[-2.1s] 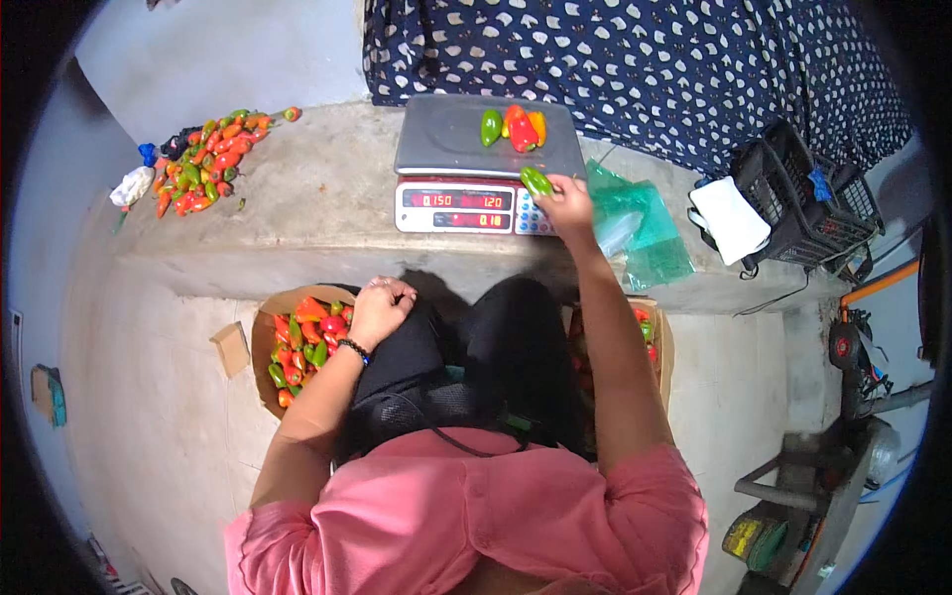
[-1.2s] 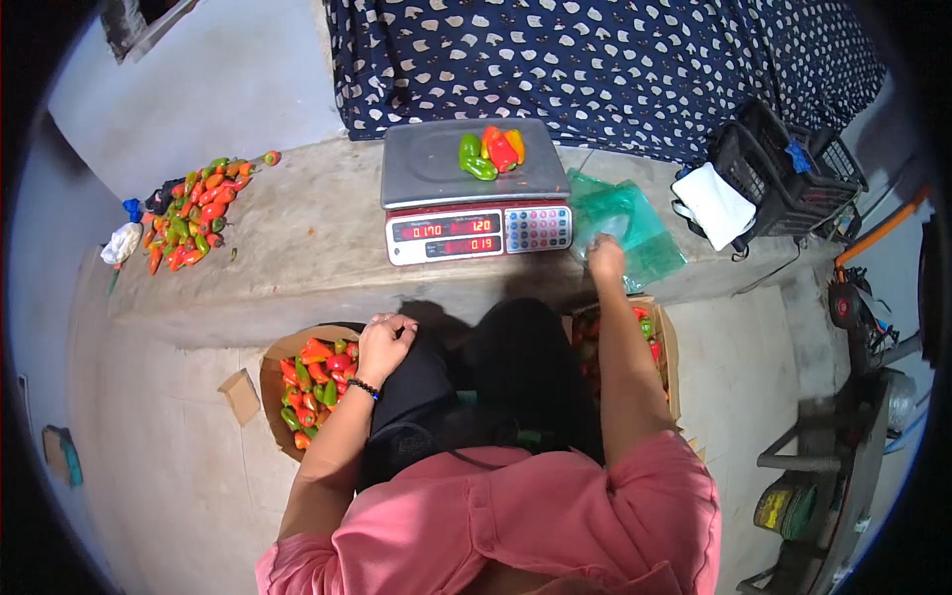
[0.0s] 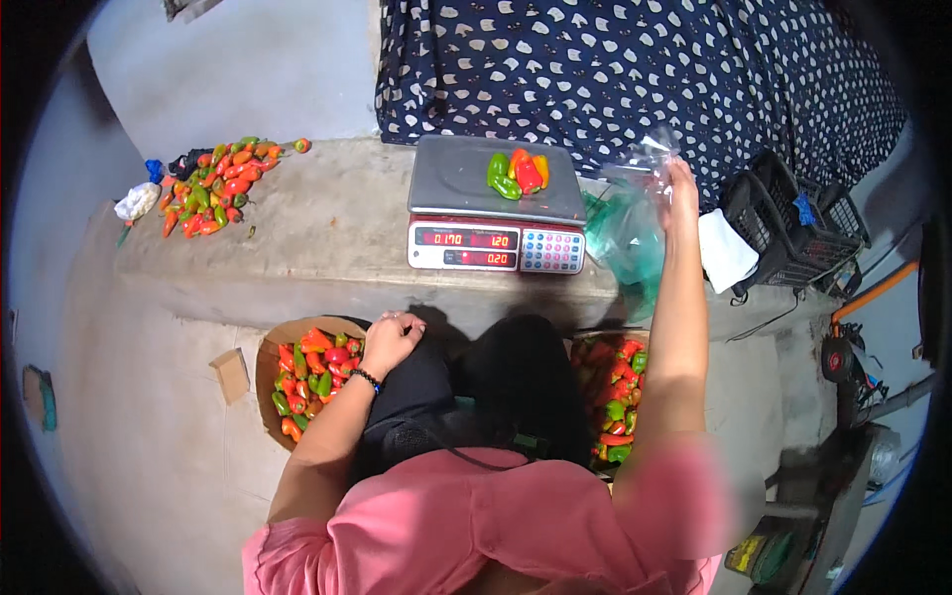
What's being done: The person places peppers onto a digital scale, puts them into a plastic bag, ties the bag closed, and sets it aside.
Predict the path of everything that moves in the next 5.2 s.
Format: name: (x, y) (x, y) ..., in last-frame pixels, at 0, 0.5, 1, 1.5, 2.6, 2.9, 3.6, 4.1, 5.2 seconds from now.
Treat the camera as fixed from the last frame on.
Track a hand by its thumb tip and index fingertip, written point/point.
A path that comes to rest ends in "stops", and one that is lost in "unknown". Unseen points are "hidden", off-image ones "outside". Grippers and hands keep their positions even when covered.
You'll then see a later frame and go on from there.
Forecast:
clear plastic bag: (637, 208) (480, 290) (476, 317) (528, 342) (508, 344) (477, 346) (475, 345) (478, 353) (480, 356)
left hand: (417, 329)/(417, 328) (454, 260)/(441, 227) (417, 257)/(409, 274) (485, 322)/(485, 320) (428, 300)/(427, 305) (441, 304)/(452, 305) (435, 306)/(437, 316) (435, 306)/(455, 309) (484, 339)/(484, 308)
right hand: (669, 159)/(661, 159) (496, 246)/(478, 253) (524, 277)/(521, 283) (581, 301)/(575, 298) (597, 392)/(604, 385) (484, 333)/(487, 323) (463, 304)/(465, 301) (452, 328)/(462, 307) (496, 336)/(494, 335)

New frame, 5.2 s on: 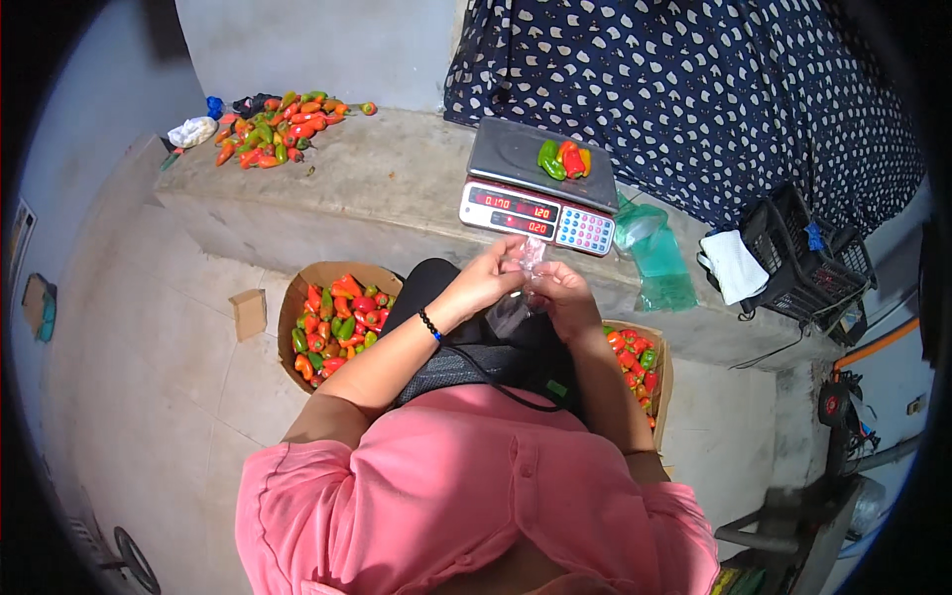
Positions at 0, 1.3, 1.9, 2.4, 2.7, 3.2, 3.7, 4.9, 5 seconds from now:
clear plastic bag: (519, 290) (538, 289) (537, 279) (539, 282) (536, 275) (528, 273) (523, 271) (514, 290) (517, 265)
left hand: (527, 272)/(529, 250) (543, 271)/(539, 270) (515, 254)/(521, 258) (546, 281)/(540, 281) (528, 265)/(531, 271) (496, 235)/(503, 237) (507, 236)/(509, 239) (509, 275)/(504, 271) (509, 263)/(509, 262)
right hand: (536, 273)/(534, 274) (551, 260)/(547, 275) (542, 264)/(540, 267) (547, 259)/(542, 271) (545, 259)/(538, 262) (551, 273)/(551, 276) (546, 272)/(541, 261) (520, 276)/(530, 246) (524, 275)/(537, 243)

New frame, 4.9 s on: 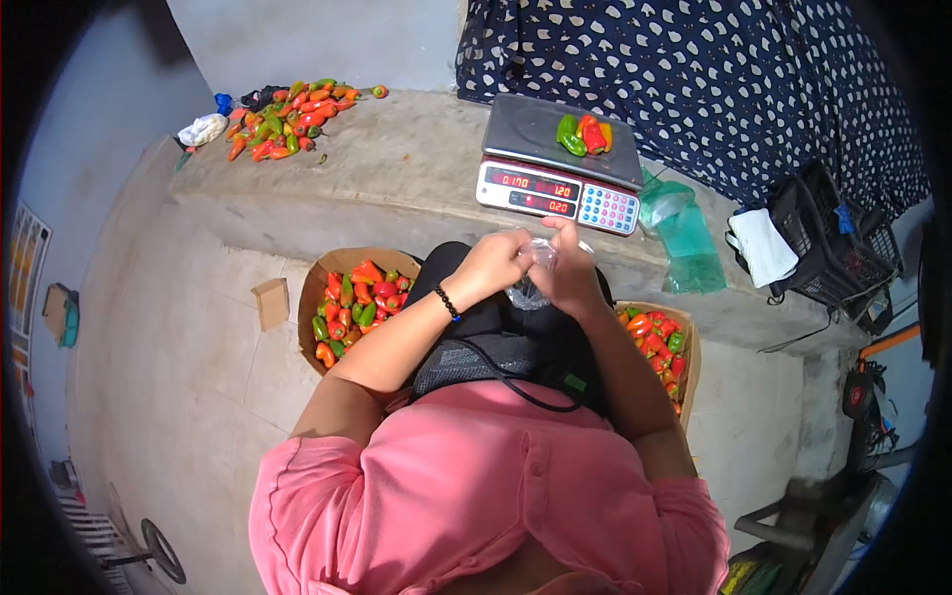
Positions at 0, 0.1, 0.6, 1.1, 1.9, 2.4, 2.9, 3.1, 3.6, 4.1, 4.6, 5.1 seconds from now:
clear plastic bag: (533, 275) (535, 249) (529, 251) (536, 237) (532, 171) (527, 161) (544, 137) (532, 142) (517, 125) (533, 102) (549, 79) (545, 112)
green pepper: (573, 144) (573, 144) (573, 144) (573, 144) (573, 144) (581, 156) (612, 138) (582, 126) (550, 117) (538, 125) (540, 120) (541, 114)
handful of red and yellow peppers: (598, 137) (598, 137) (598, 137) (598, 137) (598, 137) (596, 136) (622, 118) (556, 115) (536, 130) (531, 113) (525, 95) (520, 114)
green and orange pepper pair: (577, 126) (577, 126) (577, 126) (577, 126) (577, 126) (577, 126) (577, 126) (577, 126) (577, 126) (577, 126) (577, 130) (591, 110)
left hand: (528, 259)/(523, 255) (526, 247)/(526, 246) (514, 226)/(512, 210) (519, 232)/(527, 231) (503, 180)/(517, 166) (497, 164)/(506, 152) (516, 144)/(523, 123) (522, 145)/(524, 120) (518, 143)/(521, 114) (535, 128)/(525, 99) (527, 83)/(527, 59) (520, 104)/(542, 82)
right hand: (538, 260)/(548, 228) (544, 259)/(556, 224) (557, 249)/(534, 226) (568, 216)/(562, 198) (559, 157)/(553, 156) (569, 154)/(592, 115) (607, 121)/(624, 109) (574, 109)/(551, 97) (546, 95)/(529, 113) (547, 96)/(540, 108) (573, 108)/(584, 100) (580, 111)/(587, 103)

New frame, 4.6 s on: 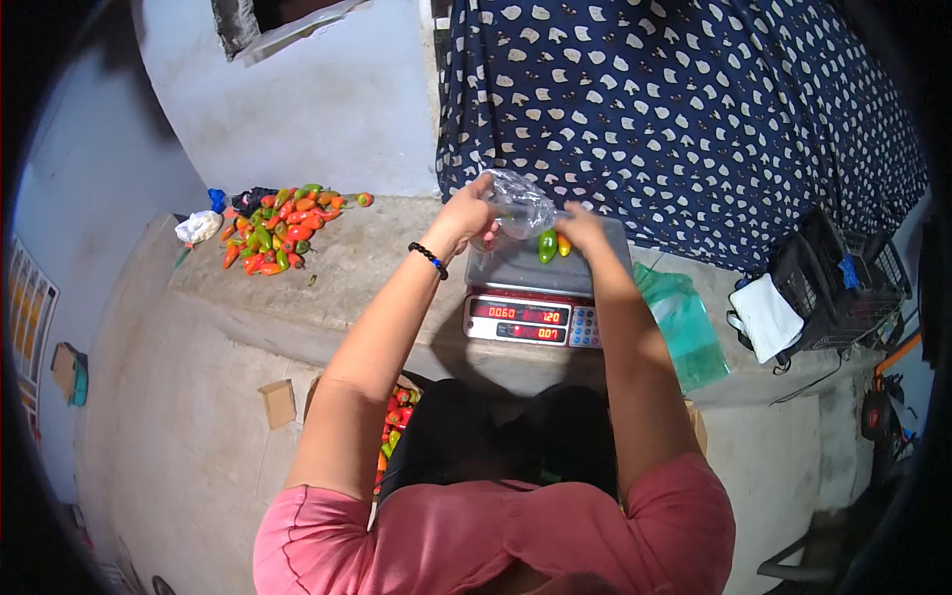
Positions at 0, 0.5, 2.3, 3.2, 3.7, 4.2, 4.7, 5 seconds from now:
clear plastic bag: (516, 205) (517, 242) (508, 294) (519, 384) (515, 489) (508, 531) (521, 447) (519, 430)
green pepper: (512, 250) (511, 250) (501, 346) (489, 439) (483, 515) (486, 509) (488, 503) (492, 477)
handful of red and yellow peppers: (491, 235) (489, 254) (519, 366) (502, 458) (495, 525) (491, 521) (486, 518) (492, 494)
green and orange pepper pair: (555, 244) (568, 222) (533, 337) (529, 447) (519, 509) (519, 513) (518, 516) (524, 488)
left hand: (492, 217)/(491, 181) (489, 238)/(511, 205) (455, 244)/(478, 229) (460, 368)/(463, 356) (474, 492)/(488, 492) (465, 560)/(465, 550) (471, 425)/(479, 402) (505, 372)/(497, 356)
right hand: (549, 218)/(561, 204) (556, 223)/(563, 210) (524, 247)/(534, 240) (582, 342)/(581, 332) (605, 441)/(585, 440) (570, 557)/(559, 561) (595, 413)/(593, 386) (573, 375)/(574, 373)

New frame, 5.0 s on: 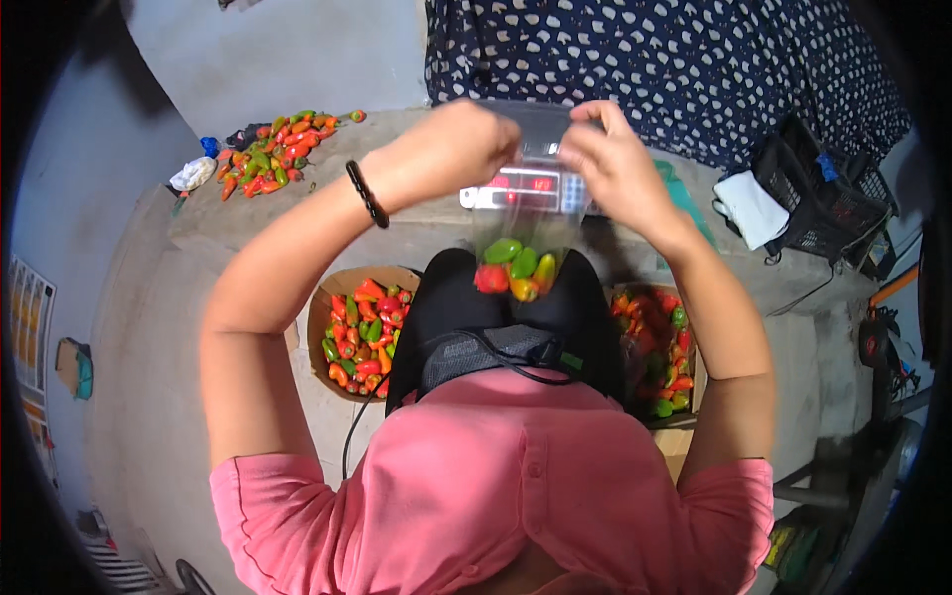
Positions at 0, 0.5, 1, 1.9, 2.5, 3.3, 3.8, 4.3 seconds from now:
clear plastic bag: (525, 216) (557, 199) (514, 311) (498, 180) (531, 233) (461, 204) (446, 187) (528, 220)
green pepper: (503, 251) (542, 207) (519, 357) hidden hidden hidden hidden hidden
handful of red and yellow peppers: (504, 283) (529, 243) (511, 405) (494, 286) (489, 373) (489, 254) (478, 263) (503, 331)
green and orange pepper pair: (535, 266) (567, 242) (552, 373) (530, 252) (525, 369) (512, 198) (503, 235) (537, 319)
left hand: (508, 157)/(500, 147) (521, 175)/(504, 64) (491, 437)/(580, 330) (514, 231)/(525, 234) (539, 350)/(538, 333) (462, 175)/(479, 196) (489, 200)/(495, 203) (539, 290)/(545, 270)
right hand: (567, 152)/(568, 154) (535, 90)/(526, 102) (381, 250)/(435, 214) (573, 175)/(552, 111) (461, 264)/(474, 293) (499, 310)/(478, 255) (501, 270)/(496, 199) (513, 168)/(498, 207)

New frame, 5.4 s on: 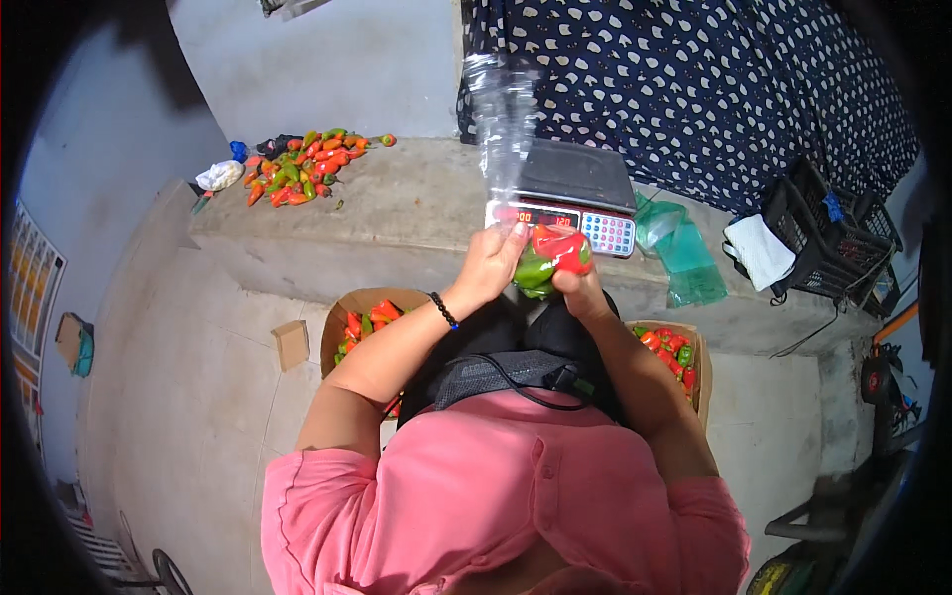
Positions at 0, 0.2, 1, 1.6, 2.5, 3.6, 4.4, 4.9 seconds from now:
clear plastic bag: (524, 208) (546, 208) (542, 200) (530, 224) (510, 211) (500, 323) (483, 318) (488, 317)
handful of red and yellow peppers: (567, 250) (523, 314) (552, 282) (564, 249) (518, 286) (472, 343) (457, 336) (464, 335)
green and orange pepper pair: (535, 272) (542, 282) (516, 285) (543, 242) (540, 245) (513, 332) (491, 325) (496, 322)
left hand: (521, 225)/(524, 242) (528, 233)/(528, 235) (522, 232)/(518, 240) (514, 211)/(512, 237) (523, 211)/(524, 207) (521, 304)/(520, 310) (503, 302)/(502, 301) (507, 299)/(504, 296)
right hand: (548, 279)/(544, 230) (570, 243)/(508, 269) (539, 284)/(535, 272) (554, 256)/(550, 210) (565, 252)/(527, 292) (543, 319)/(510, 283) (565, 289)/(570, 271) (568, 274)/(572, 255)

